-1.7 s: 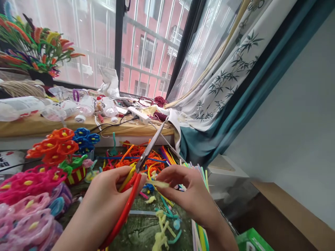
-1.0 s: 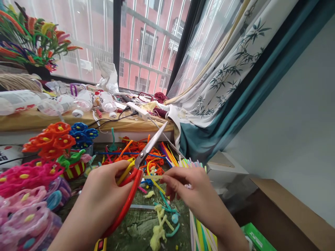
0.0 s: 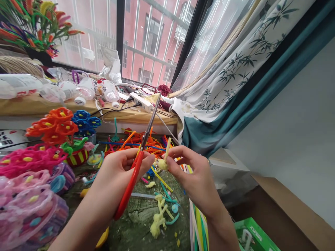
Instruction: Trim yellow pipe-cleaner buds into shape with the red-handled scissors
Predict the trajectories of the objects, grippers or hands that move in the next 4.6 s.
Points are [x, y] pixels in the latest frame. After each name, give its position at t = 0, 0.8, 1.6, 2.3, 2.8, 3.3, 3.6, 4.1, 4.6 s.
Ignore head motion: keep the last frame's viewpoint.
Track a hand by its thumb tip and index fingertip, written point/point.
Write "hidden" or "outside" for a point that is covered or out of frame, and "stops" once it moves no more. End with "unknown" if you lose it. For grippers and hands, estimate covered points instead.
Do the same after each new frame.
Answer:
red and yellow handled scissors: [142, 146] hidden [149, 172] [139, 224] [137, 224] [136, 224] [137, 227] [134, 230] [135, 231]
pale yellow pipe-cleaner bud: [163, 162] [164, 168] [172, 189] [170, 202] [168, 209] [168, 211] [166, 212] [162, 214] [159, 210]
right hand: [164, 159]/[163, 163] [164, 163]/[166, 170] [178, 181]/[176, 181] [168, 209]/[169, 210] [168, 213]/[167, 219] [166, 219]/[162, 223] [166, 218]/[162, 222] [163, 220]/[161, 227] [162, 216]/[161, 225]

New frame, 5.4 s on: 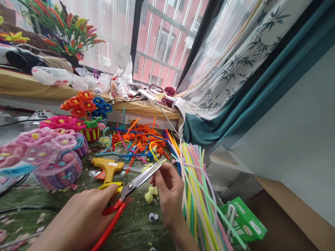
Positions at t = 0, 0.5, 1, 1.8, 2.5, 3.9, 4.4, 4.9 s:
pale yellow pipe-cleaner bud: [151, 168] [151, 170] [151, 169] [149, 170] [148, 171] [151, 174] [152, 164] [145, 178]
right hand: [154, 169]/[153, 175] [155, 170]/[153, 177] [156, 169]/[155, 178] [151, 173]/[149, 180] [151, 173]/[149, 180] [161, 170]/[159, 178] [146, 177]/[150, 165] [119, 203]/[128, 182]

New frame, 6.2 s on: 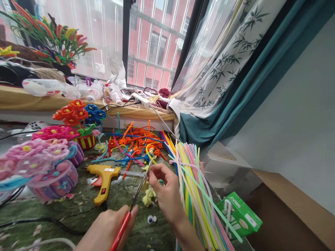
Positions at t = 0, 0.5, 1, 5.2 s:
red and yellow handled scissors: [133, 202] [132, 197] [115, 186] [119, 187]
pale yellow pipe-cleaner bud: [146, 181] [145, 181] [134, 198] [126, 206]
left hand: [137, 209]/[124, 231] [141, 204]/[126, 229] [136, 199]/[117, 223] [136, 195]/[121, 219]
right hand: [148, 172]/[146, 176] [150, 169]/[149, 174] [134, 184]/[141, 185] [121, 201]/[127, 205]

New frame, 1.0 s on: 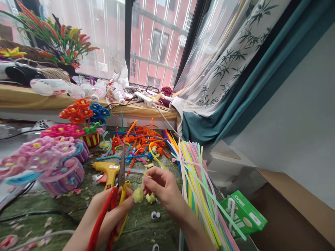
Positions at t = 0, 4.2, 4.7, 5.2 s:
pale yellow pipe-cleaner bud: [139, 194] [131, 202] [130, 198] [131, 197]
left hand: [140, 195]/[122, 217] [140, 191]/[126, 214] [134, 186]/[123, 211] [131, 187]/[126, 205]
right hand: [138, 180]/[145, 182] [126, 196]/[132, 201] [129, 195]/[133, 196] [140, 190]/[131, 197]

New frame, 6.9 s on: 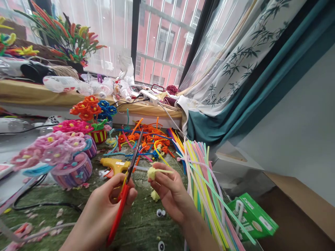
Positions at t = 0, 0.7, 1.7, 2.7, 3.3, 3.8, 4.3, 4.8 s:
right hand: [155, 173]/[155, 167] [158, 172]/[159, 165] [153, 173]/[155, 170] [164, 165]/[163, 168] [166, 162]/[166, 166] [171, 156]/[169, 160] [151, 174]/[153, 166] [152, 171]/[155, 169]

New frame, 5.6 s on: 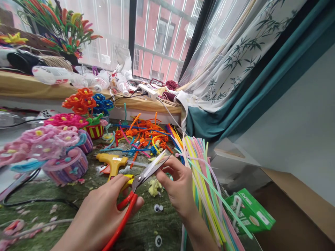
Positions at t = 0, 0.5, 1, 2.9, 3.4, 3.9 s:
red and yellow handled scissors: [138, 181] [137, 181] [138, 183] [98, 168] [108, 165] hidden
pale yellow pipe-cleaner bud: [151, 167] [152, 167] [151, 166] [135, 180] [134, 182] [137, 185]
left hand: [135, 196]/[123, 203] [137, 197]/[125, 203] [138, 197]/[127, 205] [132, 187]/[122, 173] [130, 182]/[126, 180] unknown
right hand: [154, 172]/[155, 174] [156, 173]/[155, 176] [155, 174]/[154, 177] [128, 192]/[126, 197] [130, 194]/[125, 201] [138, 182]/[141, 188]

